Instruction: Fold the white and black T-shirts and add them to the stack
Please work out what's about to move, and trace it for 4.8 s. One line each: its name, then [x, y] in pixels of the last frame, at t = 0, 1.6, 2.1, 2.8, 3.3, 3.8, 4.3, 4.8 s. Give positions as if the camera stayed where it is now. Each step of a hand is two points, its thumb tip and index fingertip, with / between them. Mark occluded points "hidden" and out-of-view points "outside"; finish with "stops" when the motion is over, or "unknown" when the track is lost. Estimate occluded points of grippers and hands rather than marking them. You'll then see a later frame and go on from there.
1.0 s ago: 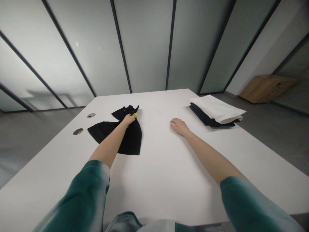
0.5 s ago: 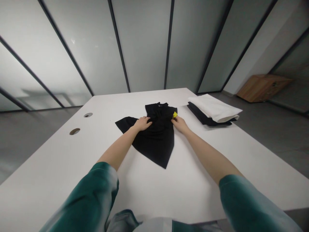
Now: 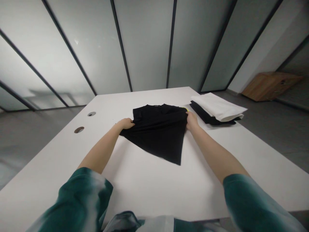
black T-shirt with white and yellow print: [159, 131] [163, 131] [163, 131] [162, 132] [161, 135] [157, 125] stops
left hand: [135, 124]/[132, 127] [118, 109]/[115, 105] [149, 124]/[144, 118] [145, 118]/[141, 121] [140, 116]/[140, 114] [144, 104]/[141, 94] [142, 123]/[138, 118] [141, 126]/[136, 121]
right hand: [186, 112]/[184, 112] [194, 100]/[194, 95] [168, 123]/[170, 118] [168, 119]/[173, 121] [170, 111]/[170, 110] [166, 103]/[167, 93] [174, 123]/[176, 117] [174, 124]/[176, 118]

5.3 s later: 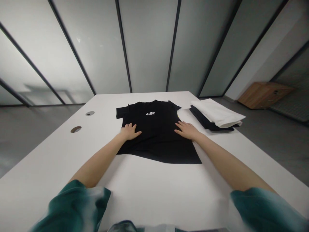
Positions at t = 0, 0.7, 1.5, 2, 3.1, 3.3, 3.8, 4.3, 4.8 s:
left hand: [141, 130]/[135, 125] [135, 127]/[132, 124] stops
right hand: [174, 131]/[175, 124] [177, 124]/[180, 127] [177, 122]/[178, 126] [182, 114]/[181, 115] [185, 115]/[189, 115] [185, 116]/[190, 115] [182, 107]/[181, 104] [164, 118]/[160, 117] [174, 110]/[173, 112]

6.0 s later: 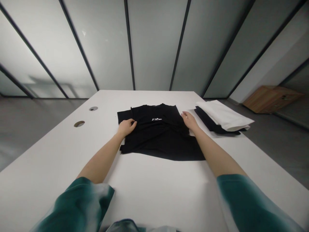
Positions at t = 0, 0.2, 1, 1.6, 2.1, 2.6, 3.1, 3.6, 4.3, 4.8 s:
black T-shirt with white and yellow print: [158, 132] [158, 132] [157, 132] [157, 132] [158, 132] [157, 134] [156, 137] [157, 126] stops
left hand: [135, 122]/[134, 122] [125, 119]/[125, 116] [120, 121]/[116, 120] [125, 109]/[125, 102] [139, 107]/[140, 107] [136, 112]/[133, 108] unknown
right hand: [181, 115]/[181, 114] [191, 115]/[187, 118] [190, 116]/[186, 120] [189, 116]/[185, 120] [188, 117]/[185, 120] [182, 116]/[183, 114] [176, 109]/[175, 109] [176, 110]/[175, 103] [187, 130]/[190, 129] [185, 135]/[184, 128]

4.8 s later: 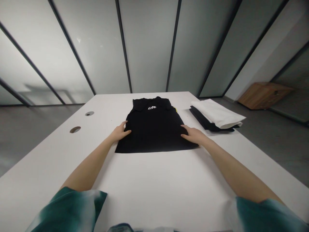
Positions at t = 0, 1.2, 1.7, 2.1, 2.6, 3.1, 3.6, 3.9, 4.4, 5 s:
black T-shirt with white and yellow print: [154, 126] [153, 114] [153, 114] [155, 121] [156, 122] [154, 119] [155, 124] [156, 132] stops
left hand: [131, 131]/[129, 124] [135, 127]/[132, 118] [134, 126]/[136, 123] [132, 134]/[134, 135] [124, 103]/[130, 106] [141, 126]/[138, 120] [135, 136]/[135, 138] [129, 139]/[133, 135] [129, 123]/[131, 123] [129, 118]/[131, 117]
right hand: [182, 135]/[181, 128] [177, 128]/[176, 120] [174, 125]/[174, 122] [181, 138]/[181, 138] [191, 102]/[188, 108] [171, 124]/[172, 119] [180, 137]/[180, 140] [181, 137]/[180, 139] [178, 119]/[178, 120] [181, 115]/[178, 115]

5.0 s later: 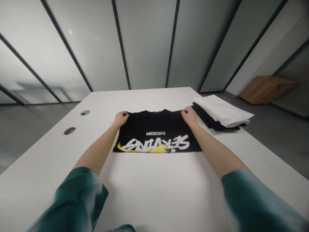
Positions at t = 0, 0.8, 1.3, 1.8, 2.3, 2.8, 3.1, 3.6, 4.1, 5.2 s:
black T-shirt with white and yellow print: [156, 132] [157, 128] [156, 127] [156, 127] [157, 128] [157, 130] [157, 131] [156, 129] [152, 127] [158, 130]
left hand: [127, 116]/[129, 116] [134, 120]/[129, 113] [127, 131]/[123, 128] [123, 131]/[124, 129] [123, 142]/[126, 134] [119, 145]/[122, 144] [129, 129]/[129, 125] [142, 132]/[138, 124] [147, 135]/[139, 131] [145, 116]/[144, 114]

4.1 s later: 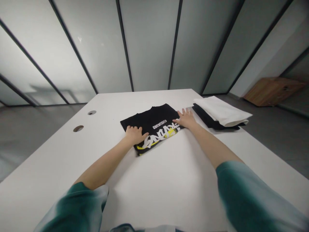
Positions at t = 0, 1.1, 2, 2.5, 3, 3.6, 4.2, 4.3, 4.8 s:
black T-shirt with white and yellow print: [154, 126] [159, 130] [156, 98] [157, 120] [157, 120] [158, 120] [160, 120] [162, 120] [163, 119]
left hand: [149, 134]/[142, 130] [147, 116]/[146, 115] [139, 84]/[139, 83] [138, 125]/[138, 125] [143, 127]/[140, 124] [143, 129]/[142, 127] [144, 132]/[144, 124] [145, 133]/[146, 124] [166, 128]/[165, 124]
right hand: [173, 121]/[177, 112] [177, 126]/[177, 124] [182, 91]/[183, 88] [179, 128]/[178, 126] [177, 125]/[178, 122] [178, 125]/[180, 124] [182, 123]/[183, 118] [184, 122]/[186, 117] [182, 121]/[185, 120]

